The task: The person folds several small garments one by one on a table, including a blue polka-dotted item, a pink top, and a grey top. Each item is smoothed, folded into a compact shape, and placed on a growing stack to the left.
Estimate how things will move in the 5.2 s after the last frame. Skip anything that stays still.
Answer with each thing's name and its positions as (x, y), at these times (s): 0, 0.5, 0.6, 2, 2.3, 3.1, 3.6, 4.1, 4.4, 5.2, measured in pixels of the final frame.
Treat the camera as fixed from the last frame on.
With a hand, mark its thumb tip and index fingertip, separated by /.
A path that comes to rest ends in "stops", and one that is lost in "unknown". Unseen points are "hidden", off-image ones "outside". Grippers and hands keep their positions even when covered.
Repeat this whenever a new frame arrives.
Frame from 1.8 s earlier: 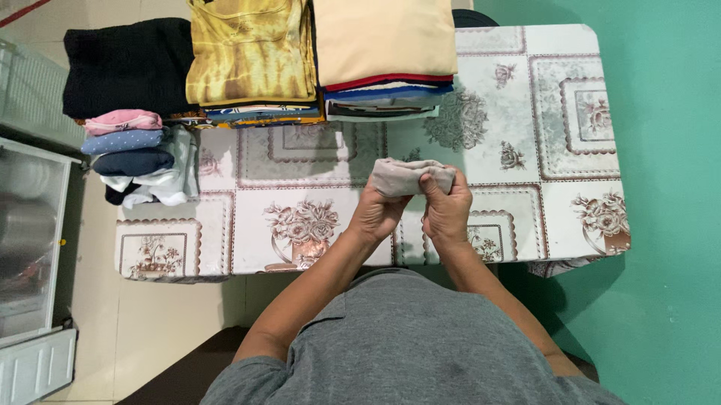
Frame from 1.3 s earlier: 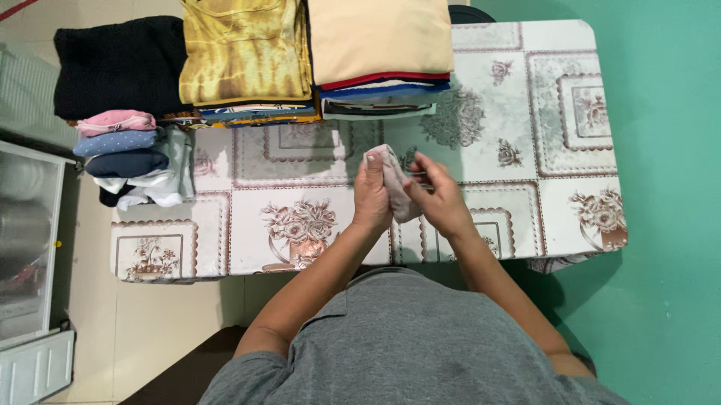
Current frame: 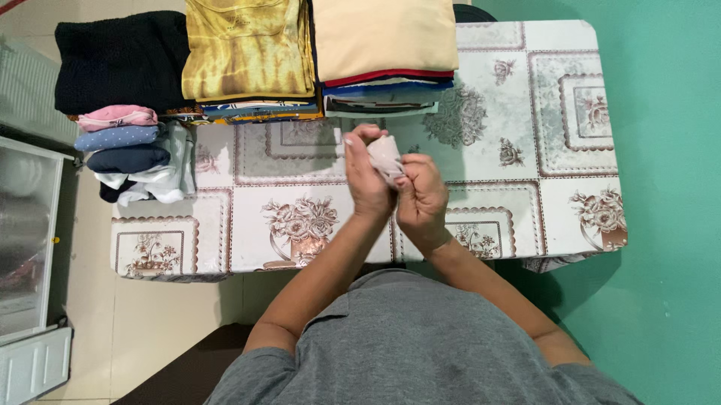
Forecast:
small pale pinkish-grey garment: (386, 159) (418, 191) (417, 194) (427, 183) (411, 183) (446, 177) (426, 169) (401, 166) (418, 169) (411, 175)
left hand: (352, 140)/(376, 133) (405, 169)/(413, 155) (405, 159)/(416, 162) (414, 163)/(434, 153) (383, 151)/(412, 150) (436, 172)/(439, 164) (415, 174)/(394, 139) (372, 151)/(365, 135) (377, 145)/(390, 151) (380, 150)/(382, 143)
right hand: (401, 173)/(399, 173) (441, 166)/(424, 168) (444, 171)/(426, 172) (427, 163)/(445, 155) (447, 170)/(454, 164) (429, 191)/(441, 156) (433, 181)/(456, 165) (412, 180)/(429, 159) (460, 156)/(444, 148) (457, 160)/(445, 139)

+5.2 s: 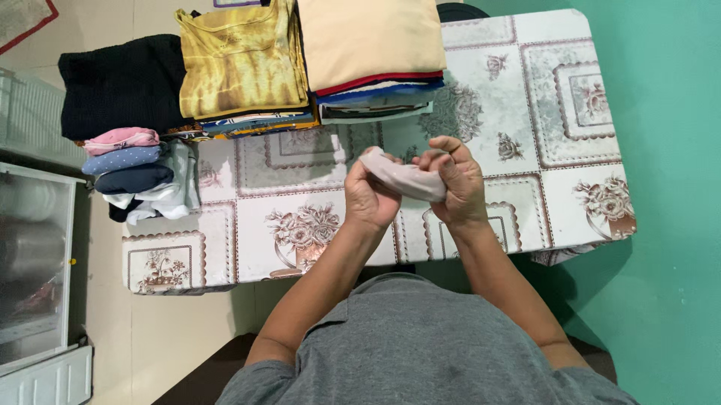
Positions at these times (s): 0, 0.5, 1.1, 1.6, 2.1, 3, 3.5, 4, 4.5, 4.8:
small pale pinkish-grey garment: (403, 177) (416, 169) (430, 187) (404, 169) (405, 167) (415, 166) (418, 167) (427, 178) (415, 165) (420, 176)
left hand: (372, 154)/(374, 147) (376, 162)/(380, 153) (375, 178)/(390, 153) (367, 156)/(358, 148) (357, 142)/(358, 130) (402, 167)/(387, 154) (385, 144)/(377, 136) (380, 165)/(380, 161) (389, 151)/(384, 149) (401, 173)/(394, 154)
right hand: (446, 158)/(434, 139) (445, 169)/(457, 145) (486, 155)/(445, 155) (419, 172)/(433, 151) (454, 151)/(454, 154) (441, 154)/(442, 144) (457, 167)/(450, 183) (479, 156)/(488, 172) (445, 166)/(453, 153) (451, 164)/(442, 157)

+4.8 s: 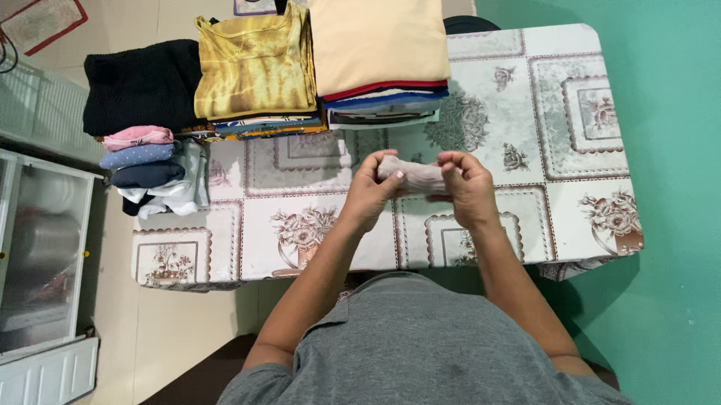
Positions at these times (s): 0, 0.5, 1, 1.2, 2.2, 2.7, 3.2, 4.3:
small pale pinkish-grey garment: (415, 175) (411, 189) (397, 195) (380, 197) (131, 144) (113, 144) stops
left hand: (399, 174)/(394, 155) (382, 179)/(386, 175) (372, 187)/(372, 180) (358, 187)/(358, 181) (143, 146)/(128, 143) (233, 148)/(208, 108) (296, 146)/(288, 94) (333, 167)/(334, 153)
right hand: (447, 167)/(439, 160) (433, 177)/(431, 178) (421, 179)/(419, 178) (411, 179)/(407, 177) (184, 145)/(186, 131) (248, 115)/(264, 74) (318, 61)/(335, 22) (329, 70)/(334, 54)

